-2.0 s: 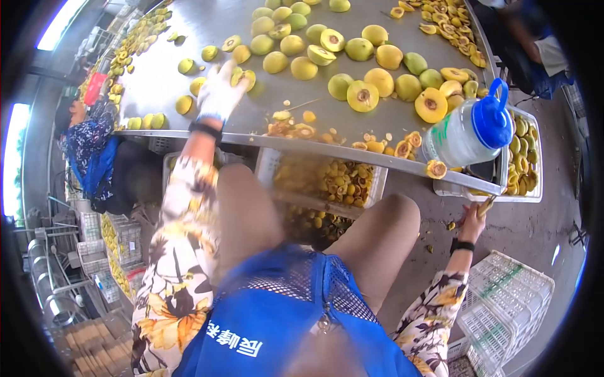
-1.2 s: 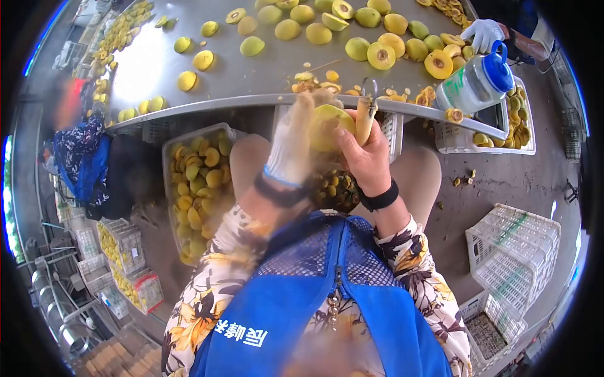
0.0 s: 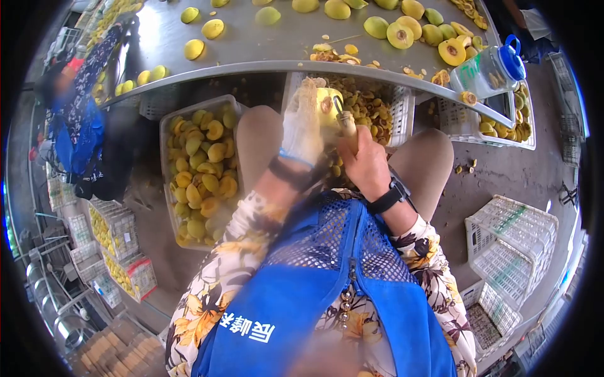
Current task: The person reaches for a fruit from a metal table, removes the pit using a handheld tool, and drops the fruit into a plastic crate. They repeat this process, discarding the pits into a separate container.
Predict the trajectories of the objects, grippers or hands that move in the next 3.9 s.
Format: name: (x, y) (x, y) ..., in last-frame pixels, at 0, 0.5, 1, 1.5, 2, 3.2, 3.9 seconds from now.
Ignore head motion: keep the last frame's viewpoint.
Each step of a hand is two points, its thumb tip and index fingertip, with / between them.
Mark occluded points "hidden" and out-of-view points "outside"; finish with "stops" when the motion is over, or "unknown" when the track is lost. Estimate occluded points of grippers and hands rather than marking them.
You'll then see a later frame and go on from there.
wooden-handled pitting tool: (346, 126) (340, 135) (337, 138) (331, 130) (363, 117) (485, 178) (364, 108)
yellow-green peach half: (327, 105) (336, 111) (339, 116) (318, 101) (348, 132) hidden hidden
yellow peach half: (337, 8) (337, 8) (337, 8) (337, 8) (337, 8) (343, 11) (342, 104)
left hand: (307, 83)/(322, 84) (326, 88)/(339, 95) (331, 92)/(340, 95) (303, 80)/(320, 86) (338, 88)/(362, 98) (356, 15)/outside (354, 97)/(353, 86)
right hand: (340, 143)/(352, 136) (342, 154)/(352, 149) (331, 163)/(329, 151) (324, 161)/(321, 152) (360, 135)/(369, 124) (477, 175)/(475, 173) (345, 122)/(354, 105)

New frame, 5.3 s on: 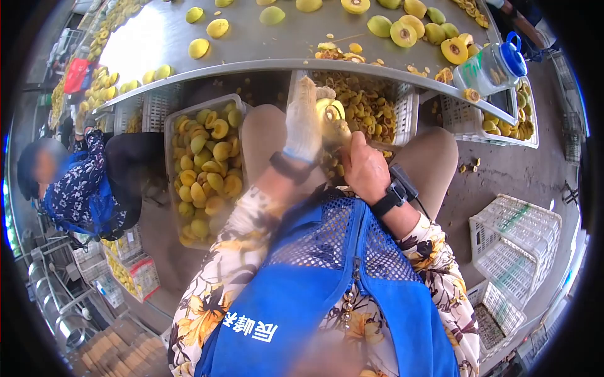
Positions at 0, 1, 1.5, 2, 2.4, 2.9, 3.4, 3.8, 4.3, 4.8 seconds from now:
wooden-handled pitting tool: (342, 132) (341, 143) (336, 133) (347, 116) (459, 138) (522, 139) (480, 184) (409, 102) (361, 130) (349, 137)
yellow peach half: (329, 111) (345, 116) (336, 106) (306, 101) (437, 141) hidden hidden hidden hidden hidden
yellow peach half: (403, 34) (403, 34) (403, 34) (403, 34) (403, 34) (403, 34) (397, 40) (385, 106) (345, 104) (346, 113)
left hand: (305, 81)/(330, 94) (341, 89)/(347, 100) (330, 88)/(336, 93) (280, 75)/(308, 81) (399, 102)/(402, 108) (384, 48)/(371, 39) (406, 37)/(398, 21) (378, 87)/(385, 85) (326, 83)/(345, 87) (336, 89)/(351, 100)
right hand: (344, 153)/(354, 147) (334, 165)/(334, 159) (333, 147)/(337, 145) (340, 127)/(353, 119) (446, 147)/(442, 139) (518, 132)/(515, 135) (471, 183)/(472, 176) (388, 116)/(400, 98) (357, 147)/(369, 139) (349, 159)/(359, 152)

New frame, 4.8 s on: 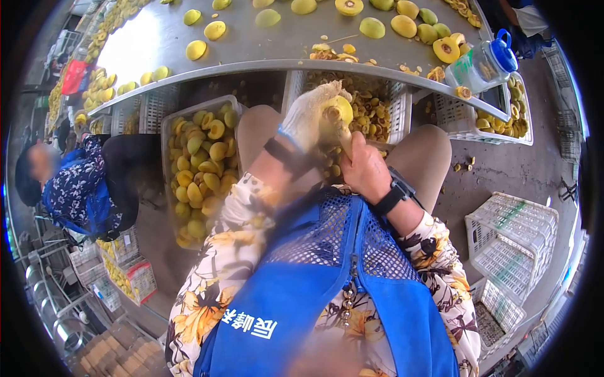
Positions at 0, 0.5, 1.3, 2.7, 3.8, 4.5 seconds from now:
wooden-handled pitting tool: (343, 134) (338, 137) (318, 130) (339, 110) (316, 112) (309, 126)
yellow peach half: (339, 110) (341, 113) (327, 100) (283, 48) stops
yellow peach half: (196, 50) (196, 50) (196, 50) (225, 36) (296, 86) (304, 99)
left hand: (330, 86)/(344, 97) (329, 87)/(341, 92) (313, 75)/(323, 76) (197, 22)/(226, 24) (289, 45)/(313, 65) (303, 73)/(315, 81)
right hand: (343, 155)/(353, 148) (334, 156)/(340, 148) (313, 153)/(312, 145) (351, 123)/(350, 114) (316, 128)/(320, 119) (306, 137)/(304, 126)

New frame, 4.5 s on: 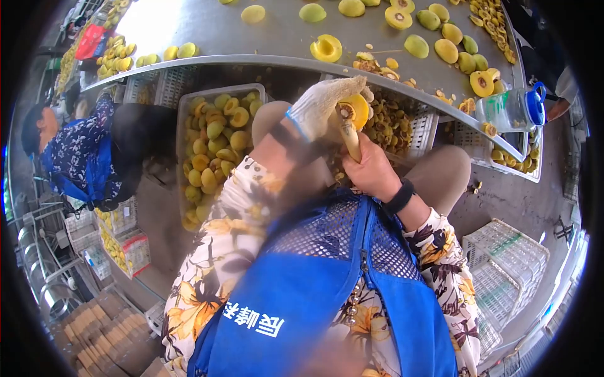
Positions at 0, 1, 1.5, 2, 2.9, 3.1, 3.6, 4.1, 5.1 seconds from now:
wooden-handled pitting tool: (350, 138) (365, 121) (380, 133) (355, 134) (377, 123) (366, 134) (357, 108) (343, 108) (373, 124)
yellow peach half: (352, 111) (354, 91) (365, 103) (362, 107) (301, 71) (271, 41) (321, 47) (348, 75) (303, 48)
left hand: (359, 87)/(365, 96) (298, 57)/(359, 65) (346, 81)/(370, 75) (351, 76)/(363, 86) (264, 46)/(297, 51) (276, 18)/(279, 24) (297, 11)/(321, 23) (336, 37)/(350, 50) (269, 13)/(259, 4)
right hand: (345, 149)/(345, 137) (359, 150)/(353, 142) (377, 160)/(370, 151) (342, 157)/(341, 149) (364, 135)/(365, 132) (358, 146)/(365, 143) (349, 122)/(357, 112) (335, 133)/(333, 126) (360, 135)/(372, 132)

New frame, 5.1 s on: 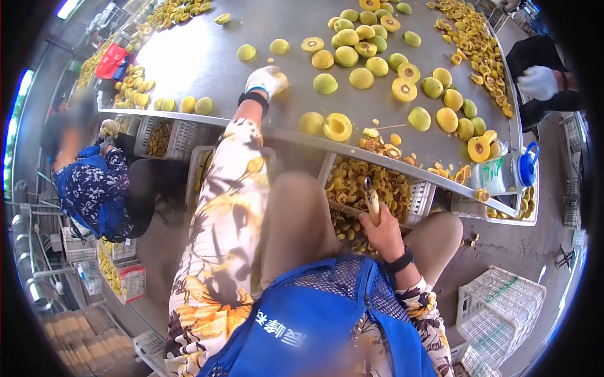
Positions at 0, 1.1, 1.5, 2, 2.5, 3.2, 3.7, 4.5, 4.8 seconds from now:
wooden-handled pitting tool: (373, 204) (361, 190) (354, 196) (355, 207) (360, 200) (373, 207) (375, 181) (366, 194) (363, 195)
yellow peach half: (278, 82) (361, 168) (357, 175) (361, 182) (310, 112) (308, 115) stops
green peach half: (325, 84) (325, 84) (325, 84) (325, 84) (325, 84) (330, 86) (349, 126) (360, 169) (363, 173)
left hand: (283, 81)/(274, 69) (357, 162)/(360, 153) (352, 153)/(356, 154) (360, 154)/(367, 161) (306, 89)/(310, 94) (336, 92)/(334, 76) (342, 99)/(358, 112) (364, 150)/(372, 158) (367, 156)/(373, 159)
right hand: (361, 216)/(371, 210) (360, 212)/(367, 204) (349, 214)/(350, 205) (346, 226)/(344, 218) (352, 218)/(353, 210) (372, 220)/(380, 216) (367, 195)/(378, 189) (366, 215)/(373, 207) (358, 211)/(360, 202)

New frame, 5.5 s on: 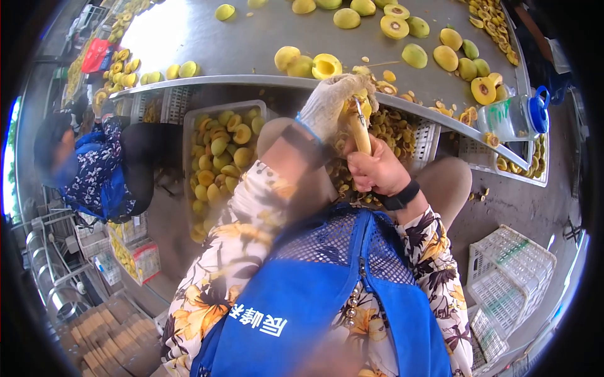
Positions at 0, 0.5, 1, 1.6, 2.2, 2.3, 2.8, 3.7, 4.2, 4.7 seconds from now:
wooden-handled pitting tool: (361, 131) (352, 143) (364, 148) (389, 96) (387, 128) (383, 128) (374, 131) (363, 126) (384, 137) (433, 131)
green peach half: (358, 104) (311, 48) (320, 48) (328, 48) stops
yellow peach half: (346, 19) (346, 19) (348, 13) (368, 63) (380, 96) (377, 97) (376, 98) (340, 75) hidden hidden
green peach half: (414, 56) (414, 56) (414, 56) (414, 56) (414, 56) (414, 56) (414, 56) (414, 56) (414, 56) (420, 69)
left hand: (362, 84)/(371, 88) (305, 23)/(310, 26) (362, 18)/(354, 8) (356, 44)/(364, 47) (382, 85)/(388, 86) (380, 80)/(390, 88) (378, 78)/(383, 80) (338, 52)/(344, 58) (418, 51)/(410, 40) (426, 55)/(426, 64)
right hand: (350, 159)/(347, 149) (345, 157)/(349, 151) (361, 165)/(372, 157) (379, 110)/(389, 105) (381, 152)/(390, 146) (381, 153)/(388, 145) (365, 151)/(365, 145) (353, 141)/(354, 136) (378, 153)/(390, 149) (424, 140)/(432, 138)

